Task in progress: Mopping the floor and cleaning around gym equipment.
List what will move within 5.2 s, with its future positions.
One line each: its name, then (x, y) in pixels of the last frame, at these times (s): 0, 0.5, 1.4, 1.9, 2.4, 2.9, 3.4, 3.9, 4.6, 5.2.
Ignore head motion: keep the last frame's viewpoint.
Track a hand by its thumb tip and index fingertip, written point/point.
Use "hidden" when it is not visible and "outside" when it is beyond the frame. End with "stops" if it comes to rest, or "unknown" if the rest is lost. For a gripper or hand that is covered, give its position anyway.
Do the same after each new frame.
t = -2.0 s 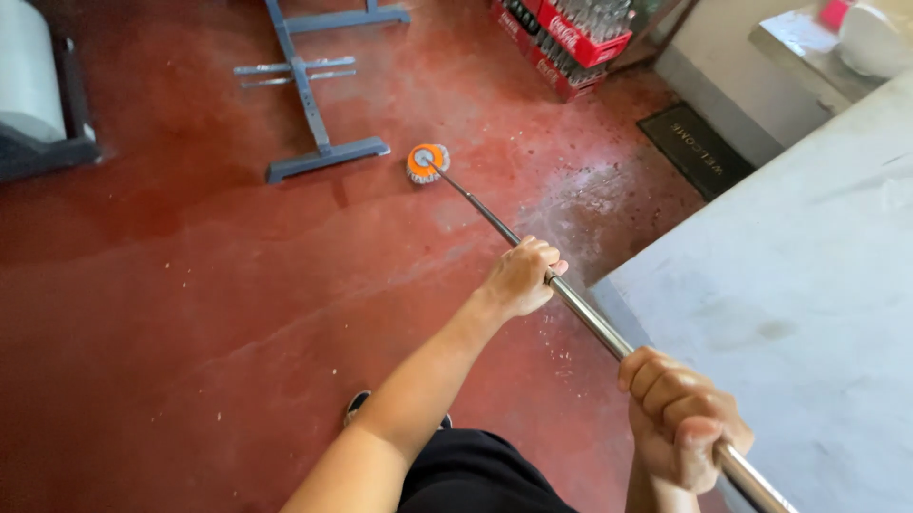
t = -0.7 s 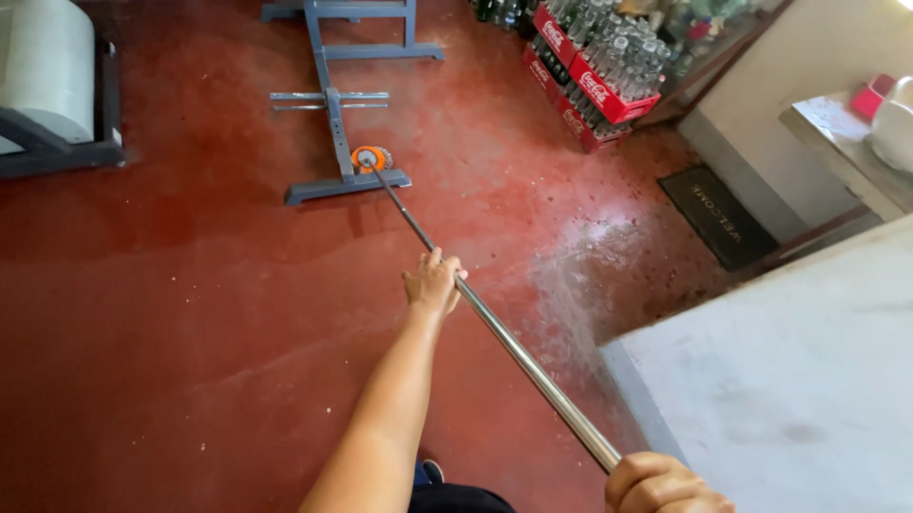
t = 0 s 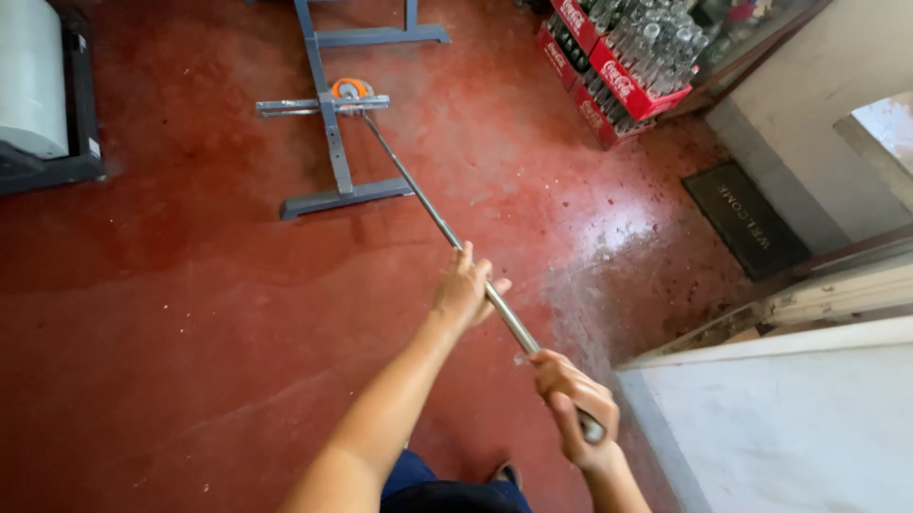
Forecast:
orange spin mop with metal handle: (447, 231) (599, 239) (559, 94) (524, 114) (699, 159) (604, 99) (537, 96) (680, 135) (566, 68) (670, 144)
left hand: (507, 286)/(488, 278) (639, 278)/(626, 282) (634, 141)/(624, 148) (565, 184)/(555, 181) (787, 208)/(755, 226) (652, 155)/(643, 166) (573, 163)/(564, 165) (774, 184)/(749, 208) (598, 127)/(588, 144) (703, 192)/(692, 214)
right hand: (562, 396)/(552, 413) (886, 433)/(862, 444) (712, 137)/(704, 161) (617, 190)/(620, 201) (889, 268)/(882, 276) (704, 191)/(705, 201) (620, 173)/(623, 184) (814, 248)/(815, 262) (623, 164)/(634, 171) (771, 250)/(772, 263)

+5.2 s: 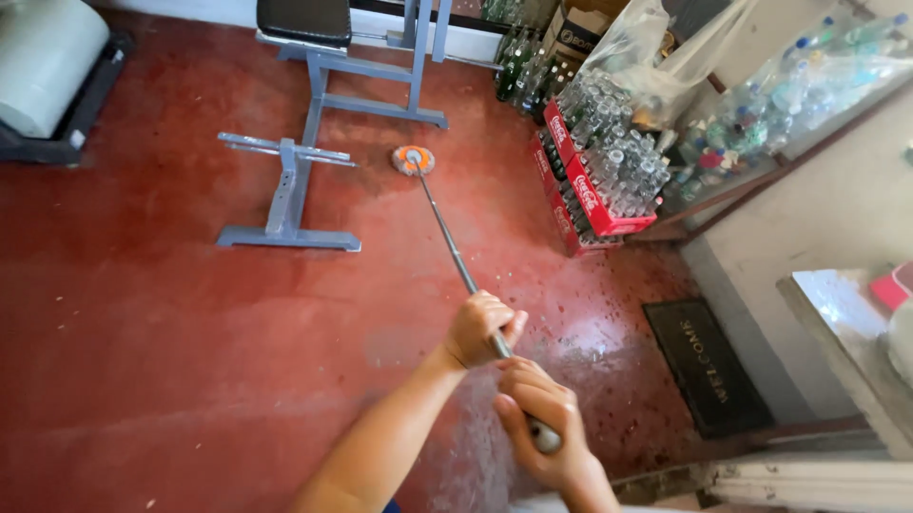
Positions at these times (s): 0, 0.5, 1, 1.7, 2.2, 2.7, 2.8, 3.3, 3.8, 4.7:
orange spin mop with metal handle: (456, 256) (493, 324) (454, 162) (425, 226) (403, 246) (315, 120) (309, 118) (376, 134) (356, 139) (300, 55)
left hand: (519, 313)/(505, 334) (577, 395)/(549, 418) (498, 228)/(483, 242) (486, 289)/(470, 311) (476, 307)/(454, 333) (371, 184)/(357, 201) (363, 182)/(349, 198) (428, 201)/(413, 214) (408, 204)/(395, 217) (350, 132)/(339, 138)
right hand: (500, 401)/(502, 417) outside (470, 257)/(468, 266) (448, 406)/(467, 409) (443, 477)/(477, 505) (326, 241)/(341, 251) (315, 228)/(327, 239) (385, 252)/(396, 261) (383, 257)/(400, 264) (295, 119)/(311, 126)

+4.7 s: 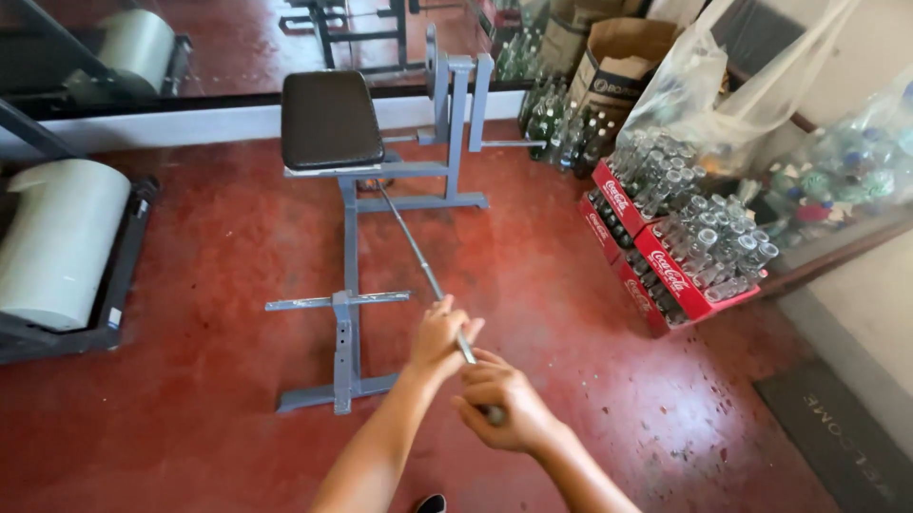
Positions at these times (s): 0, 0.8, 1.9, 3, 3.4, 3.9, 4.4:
orange spin mop with metal handle: (427, 268) (507, 247) (485, 249) (577, 369) (616, 392) (515, 358) (553, 353)
left hand: (479, 328)/(463, 334) (547, 313)/(534, 319) (513, 287)/(495, 272) (622, 395)/(616, 386) (591, 346)/(583, 344) (518, 349)/(509, 348) (571, 361)/(553, 363)
right hand: (463, 406)/(489, 418) (540, 397)/(577, 406) (523, 392)/(540, 401) unknown

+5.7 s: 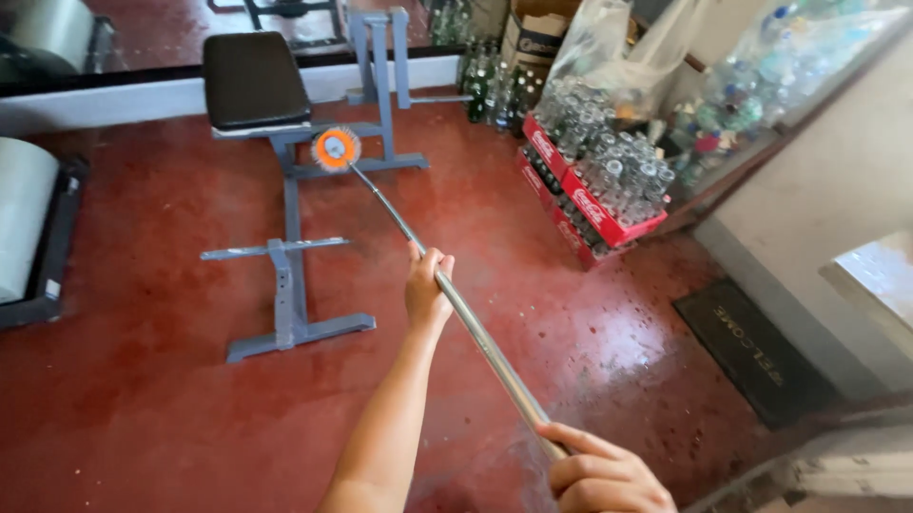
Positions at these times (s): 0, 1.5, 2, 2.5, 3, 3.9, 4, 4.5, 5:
orange spin mop with metal handle: (415, 244) (489, 154) (513, 122) (529, 95) (505, 78) (534, 47) (513, 61) (583, 22) (518, 70)
left hand: (448, 262)/(443, 268) (545, 212)/(528, 217) (571, 165)/(571, 162) (560, 154)/(561, 133) (517, 163)/(507, 136) (519, 133)/(516, 127) (511, 133)/(507, 130) stops
right hand: (565, 499)/outside (549, 248)/(544, 249) (632, 163)/(624, 178) (620, 147)/(620, 150) (539, 130)/(542, 138) (559, 110)/(564, 112) (535, 126)/(541, 127) (645, 76)/(647, 81) (533, 134)/(542, 139)

